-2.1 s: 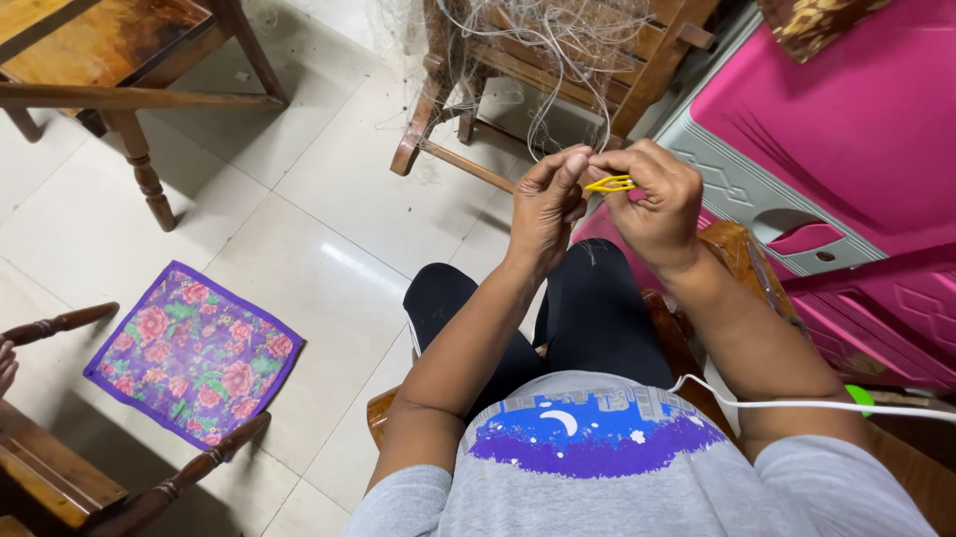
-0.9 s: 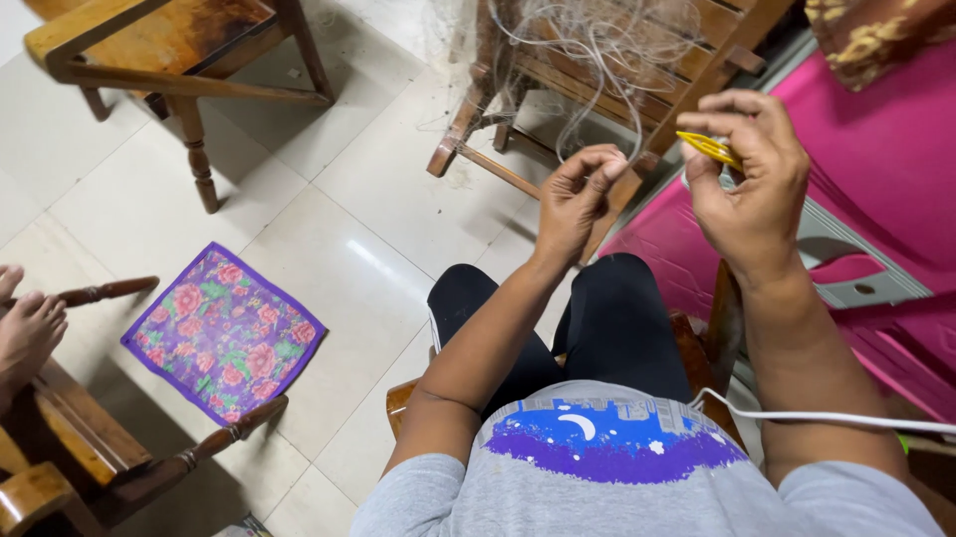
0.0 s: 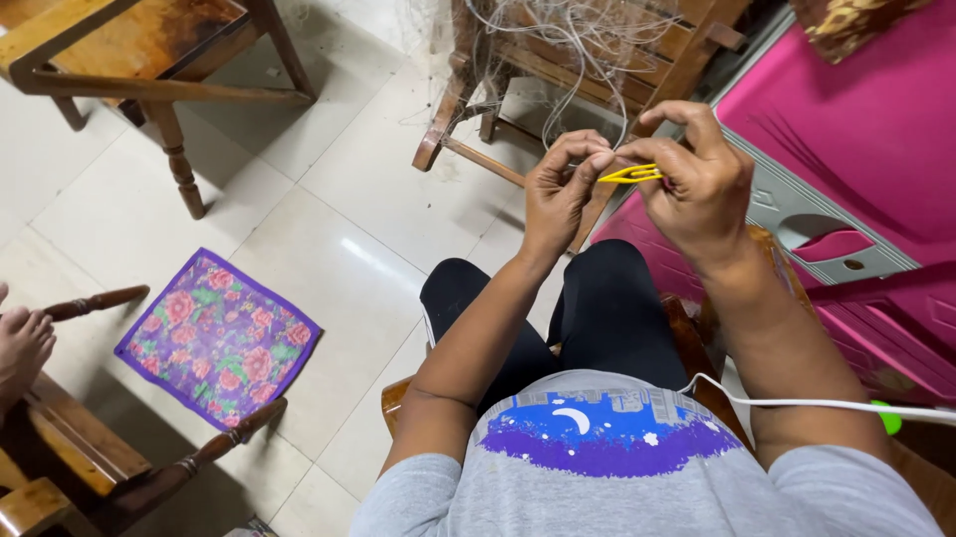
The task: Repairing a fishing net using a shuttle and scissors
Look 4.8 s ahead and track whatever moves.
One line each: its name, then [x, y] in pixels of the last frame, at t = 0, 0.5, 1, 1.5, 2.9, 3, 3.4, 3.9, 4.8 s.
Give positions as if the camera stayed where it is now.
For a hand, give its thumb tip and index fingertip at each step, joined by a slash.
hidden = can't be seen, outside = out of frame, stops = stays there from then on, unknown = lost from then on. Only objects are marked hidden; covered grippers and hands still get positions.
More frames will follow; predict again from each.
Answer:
yellow netting shuttle: [633, 175] [643, 175] [659, 166] [647, 177] [610, 81] [612, 38] [605, 47] [608, 64] [610, 205]
left hand: [603, 155]/[608, 156] [595, 145]/[599, 143] [574, 143]/[602, 134] [604, 158]/[603, 147] [601, 167]/[606, 170] [601, 168]/[607, 168] [607, 172]/[613, 171] [609, 175]/[611, 179] [594, 166]/[601, 165]
right hand: [637, 142]/[623, 148] [620, 153]/[618, 155] [616, 148]/[622, 146] [610, 154]/[614, 151] [626, 110]/[624, 115] [617, 123]/[622, 130] [609, 128]/[621, 141] [611, 145]/[617, 151] [628, 253]/[600, 259]

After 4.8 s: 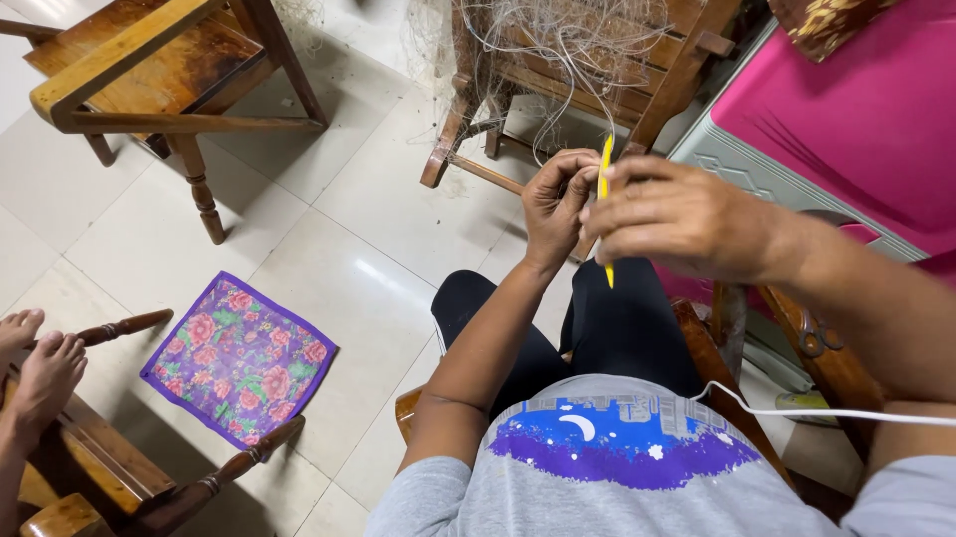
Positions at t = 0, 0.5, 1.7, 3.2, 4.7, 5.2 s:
yellow netting shuttle: [605, 201] [689, 218] [610, 259] [624, 170] [701, 232] [776, 265]
clear nylon fishing net: [556, 48] [568, 67] [571, 69] [571, 71] [562, 74] [549, 62]
left hand: [591, 168]/[598, 167] [590, 172]/[595, 173] [609, 184]/[605, 182] [596, 195]/[612, 187] [599, 178]/[606, 184] [569, 161]/[576, 163]
right hand: [624, 247]/[599, 255] [683, 183]/[675, 168] [588, 239]/[579, 242] [600, 185]/[591, 172] [657, 209]/[665, 197] [763, 258]/[741, 234]

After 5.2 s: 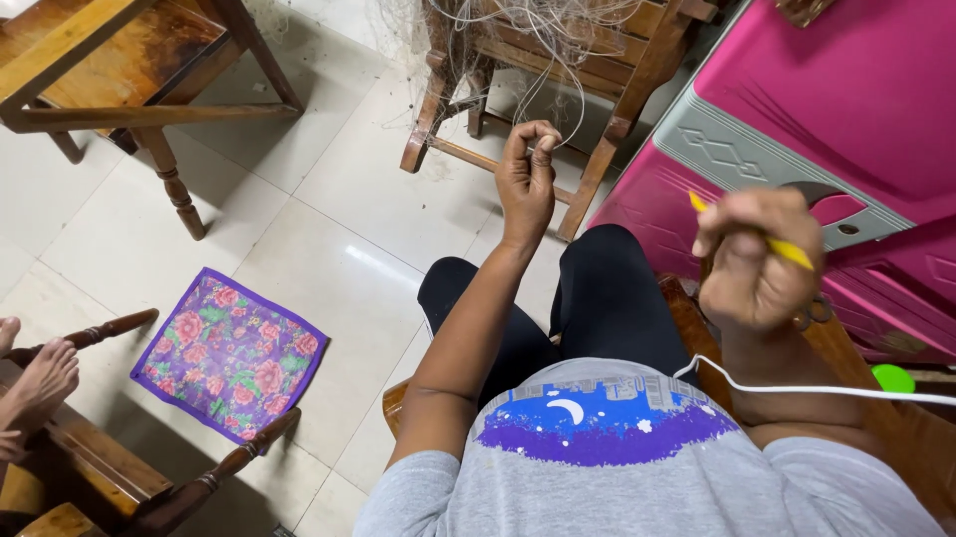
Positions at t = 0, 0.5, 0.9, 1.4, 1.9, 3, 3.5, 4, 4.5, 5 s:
yellow netting shuttle: [762, 239] [580, 245] [595, 195] [639, 146] [620, 140] [687, 199] [662, 278] [669, 285] [634, 214] [588, 215]
clear nylon fishing net: [520, 30] [539, 40] [530, 51] [535, 67] [532, 61] [532, 72] [539, 77] [533, 77] [519, 83] [528, 93]
left hand: [547, 137]/[554, 139] [551, 155]/[554, 164] [526, 168]/[531, 166] [532, 179]/[533, 183] [538, 181]/[540, 175] [583, 206]/[589, 203] [577, 197]/[569, 177] [580, 197]/[576, 189] [413, 205]/[497, 120] [441, 241]/[494, 123]
right hand: [748, 233]/[725, 208] [578, 249]/[543, 223] [604, 197]/[574, 167] [601, 151]/[574, 162] [582, 170]/[571, 174] [665, 208]/[660, 170] [607, 271]/[598, 272] [606, 264]/[604, 270] [600, 207]/[606, 164] [530, 240]/[534, 207]

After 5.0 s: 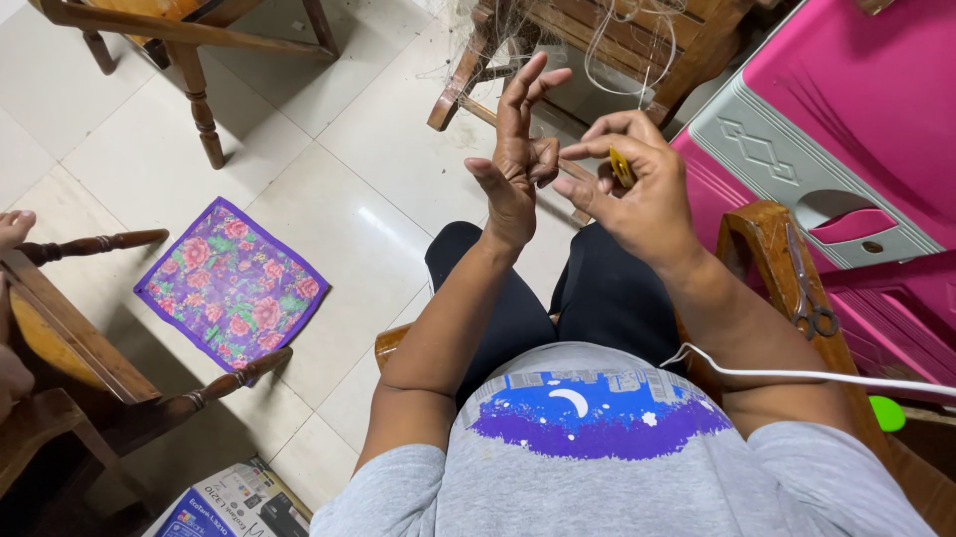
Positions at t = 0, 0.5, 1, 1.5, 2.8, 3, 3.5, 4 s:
yellow netting shuttle: [620, 167] [665, 120] [698, 98] [701, 92] [603, 144] [616, 138] [636, 129] [670, 120]
left hand: [468, 164]/[541, 58] [451, 131]/[534, 56] [455, 98]/[547, 74] [556, 127]/[562, 84] [534, 122]/[537, 130] [536, 122]/[541, 130] [519, 113]/[514, 122] [463, 105]/[469, 113]
right hand: [556, 184]/[566, 152] [613, 118]/[617, 121] [646, 87]/[649, 90] [652, 80]/[653, 82] [575, 141]/[555, 108] [590, 136]/[577, 116] [607, 120]/[608, 119] [618, 101]/[616, 85]

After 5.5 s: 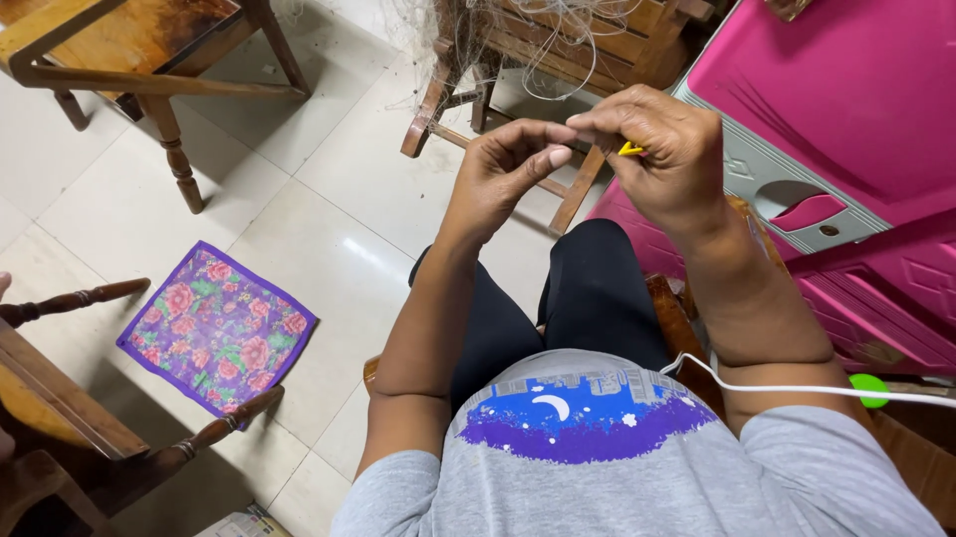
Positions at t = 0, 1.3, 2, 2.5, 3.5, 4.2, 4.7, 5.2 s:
yellow netting shuttle: [630, 149] [654, 115] [653, 120] [639, 131] [640, 135] [646, 142] [653, 142] [664, 130]
left hand: [565, 156]/[571, 137] [531, 140]/[518, 115] [510, 132]/[507, 129] [494, 112]/[502, 111] [482, 127]/[509, 118] [520, 148]/[553, 132] [574, 173]/[596, 161] [570, 156]/[580, 128]
right hand: [580, 122]/[575, 119] [595, 112]/[600, 117] [599, 114]/[606, 122] [583, 132]/[589, 130] [588, 136]/[592, 137] [595, 136]/[582, 144] [593, 151]/[593, 162] [613, 106]/[608, 115]

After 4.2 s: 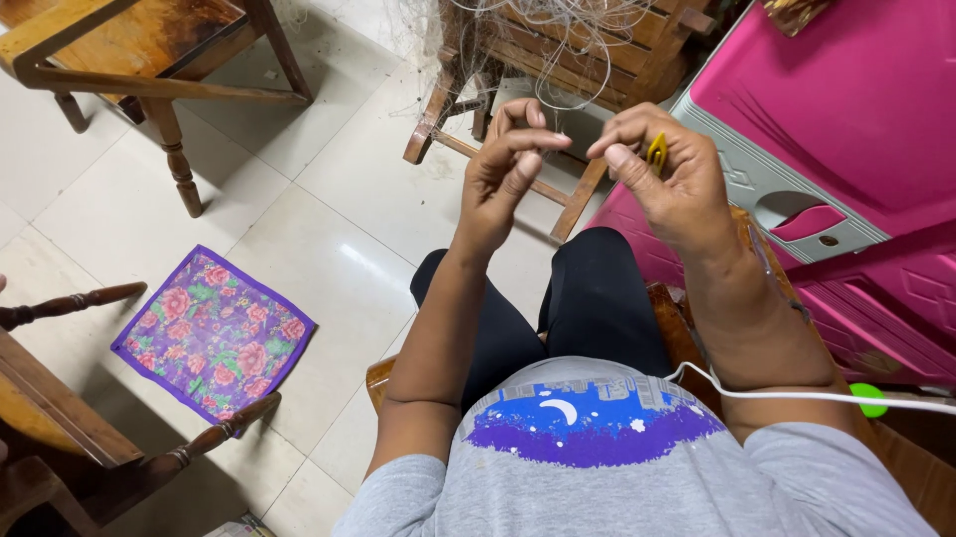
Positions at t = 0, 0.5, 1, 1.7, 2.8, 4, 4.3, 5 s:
yellow netting shuttle: [657, 154] [663, 154] [673, 142] [662, 149] [633, 173] [649, 157] [649, 161] [640, 165]
left hand: [534, 158]/[566, 142] [586, 183]/[608, 171] [581, 167]/[592, 139] [569, 178]/[566, 116] [527, 140]/[538, 149] [573, 191]/[583, 151] [558, 163]/[557, 160] [559, 149]/[549, 174]
right hand: [607, 147]/[593, 155] [603, 162]/[603, 172] [623, 118]/[618, 127] [604, 140]/[599, 151] [580, 164]/[579, 171] [594, 152]/[601, 160] [593, 152]/[599, 163] [588, 155]/[596, 167]

